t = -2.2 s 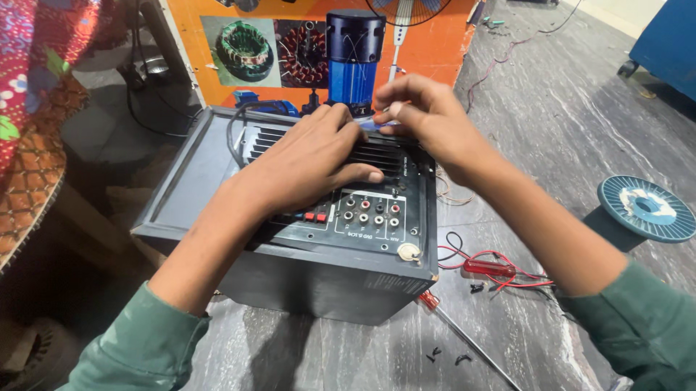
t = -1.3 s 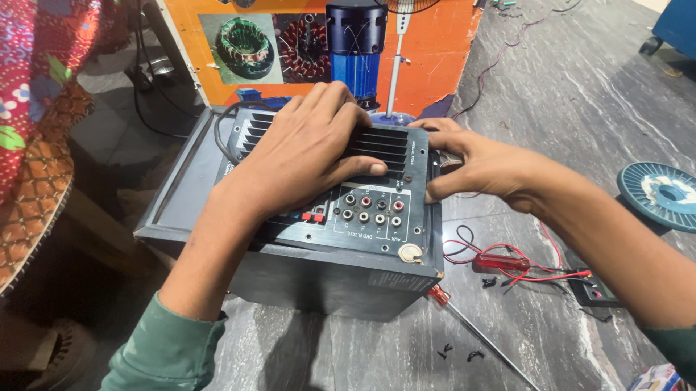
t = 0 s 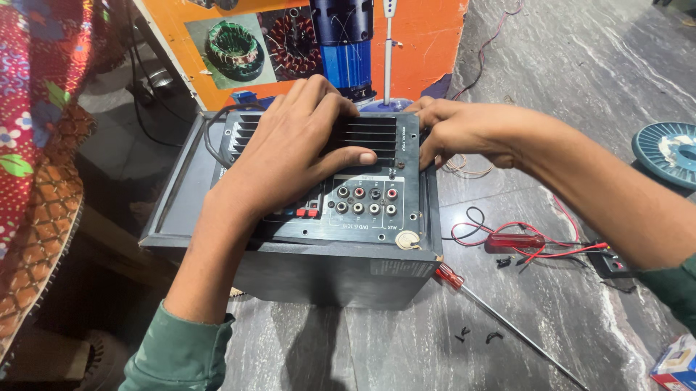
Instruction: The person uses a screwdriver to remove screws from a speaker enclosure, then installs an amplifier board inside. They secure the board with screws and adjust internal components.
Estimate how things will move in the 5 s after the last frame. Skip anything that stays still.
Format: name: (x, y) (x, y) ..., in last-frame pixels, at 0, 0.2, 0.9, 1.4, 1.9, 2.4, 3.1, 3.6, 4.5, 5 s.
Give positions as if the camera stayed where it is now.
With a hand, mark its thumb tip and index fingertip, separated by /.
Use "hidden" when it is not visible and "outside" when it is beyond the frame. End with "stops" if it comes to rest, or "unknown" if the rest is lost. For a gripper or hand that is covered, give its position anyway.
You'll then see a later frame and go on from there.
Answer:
amplifier board with black heat sink and sockets: (321, 174) (323, 178) (323, 179) (330, 175) (330, 175) (332, 175) (328, 173) (335, 172) (341, 164) (312, 185)
left hand: (374, 161)/(346, 114) (373, 164)/(345, 119) (379, 161)/(351, 127) (395, 155)/(363, 126) (396, 153)/(361, 127) (401, 155)/(367, 123) (277, 88)/(267, 68) (267, 90)/(250, 59) (258, 128)/(243, 109) (264, 131)/(238, 111)
right hand: (416, 161)/(405, 151) (431, 129)/(410, 131) (404, 125)/(387, 112) (426, 92)/(415, 95) (428, 90)/(416, 96) (427, 93)/(415, 99) (358, 41)/(354, 27) (301, 127)/(307, 85) (280, 122)/(292, 99) (257, 66)/(258, 6)

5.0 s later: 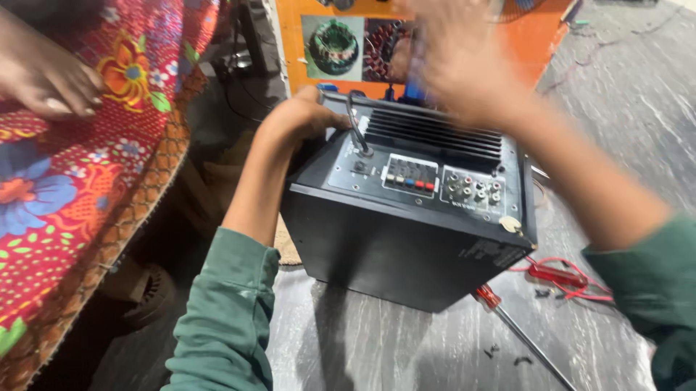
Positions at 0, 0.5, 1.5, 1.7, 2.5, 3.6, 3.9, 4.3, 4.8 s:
small black screw: (495, 348) (495, 348) hidden hidden hidden (509, 135) stops
right hand: (391, 63)/(399, 14) (446, 95)/(447, 85) (489, 365)/(489, 353) (485, 358)/(483, 349) (502, 220)/(498, 216) (515, 137)/(509, 124) (513, 134)/(507, 124) (517, 133)/(512, 120) (516, 132)/(516, 122)

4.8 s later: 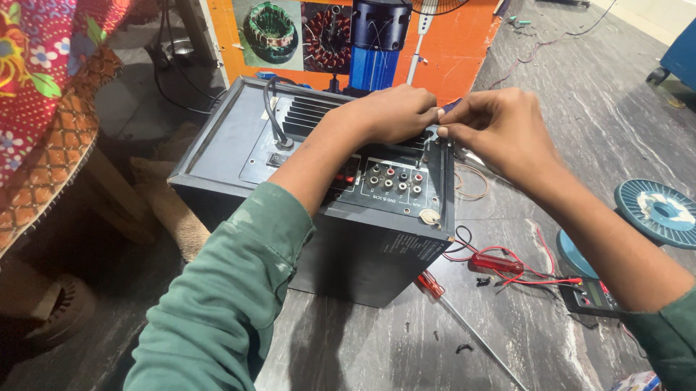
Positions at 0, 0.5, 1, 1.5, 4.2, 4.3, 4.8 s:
long screwdriver with red handle: (465, 325) (465, 325) (465, 325) (465, 325) (616, 19) (617, 21) (540, 202)
left hand: (438, 113)/(425, 119) (435, 111)/(425, 118) (431, 108)/(432, 88) (428, 126)/(424, 120) (436, 124)/(442, 121) (437, 124)/(441, 122) (439, 133)/(431, 124)
right hand: (448, 128)/(448, 119) (453, 135)/(441, 124) (432, 136)/(439, 125) (437, 134)/(440, 125) outside outside (595, 151)/(594, 162)

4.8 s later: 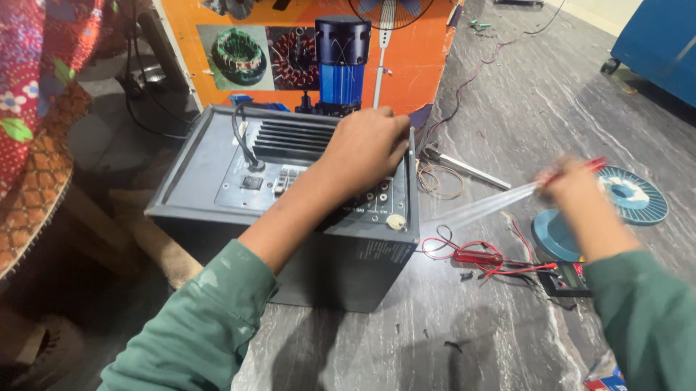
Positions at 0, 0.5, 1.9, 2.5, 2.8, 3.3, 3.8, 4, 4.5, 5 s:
long screwdriver with red handle: (511, 195) (430, 264) (406, 271) stops
shorter screwdriver with thick red handle: (475, 257) (475, 257) (489, 29) outside outside (447, 8) (439, 24) outside outside outside
left hand: (405, 143)/(397, 135) (403, 154)/(404, 139) (401, 140)/(394, 110) (396, 136)/(405, 129) (398, 138)/(405, 135) (399, 137)/(406, 129) (415, 133)/(405, 125) stops
right hand: (555, 144)/(556, 154) (435, 236)/(441, 224) outside outside outside unknown

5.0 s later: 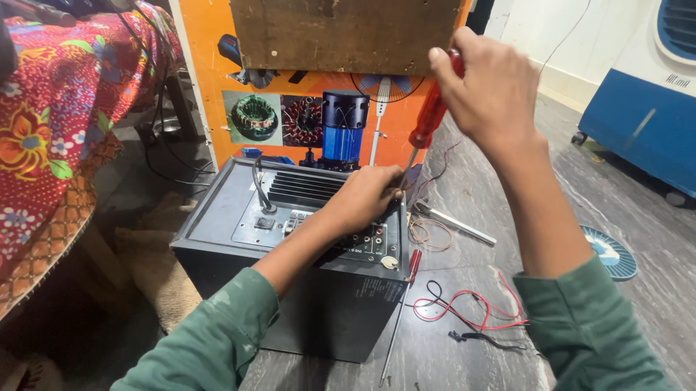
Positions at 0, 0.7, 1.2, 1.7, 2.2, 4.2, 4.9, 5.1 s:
shorter screwdriver with thick red handle: (432, 111) (436, 114) (412, 113) (415, 114) (419, 116) hidden (457, 340) (453, 354)
left hand: (402, 191)/(400, 182) (393, 191)/(395, 186) (393, 189)/(392, 184) (398, 185)/(400, 182) (402, 182)/(389, 184) (418, 193)/(401, 166) outside outside
right hand: (439, 57)/(461, 62) (441, 69)/(436, 39) (408, 65)/(407, 47) unknown

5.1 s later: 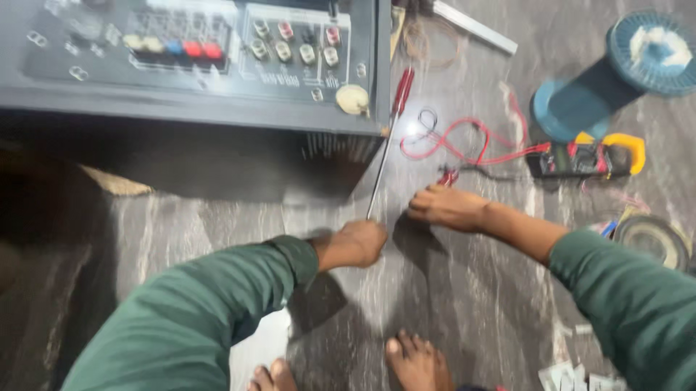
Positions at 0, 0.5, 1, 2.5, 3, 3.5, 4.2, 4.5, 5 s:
small black screw: hidden hidden hidden (2, 1) outside hidden hidden hidden hidden
left hand: (372, 252)/(372, 244) (383, 244)/(382, 229) (372, 239)/(373, 237) outside outside outside outside outside outside
right hand: (431, 217)/(409, 211) (414, 227)/(399, 208) (399, 214)/(401, 209) (106, 0)/outside (85, 21)/(68, 2) (60, 36)/outside (65, 35)/(106, 5) (79, 24)/(95, 3) (68, 24)/(79, 2)

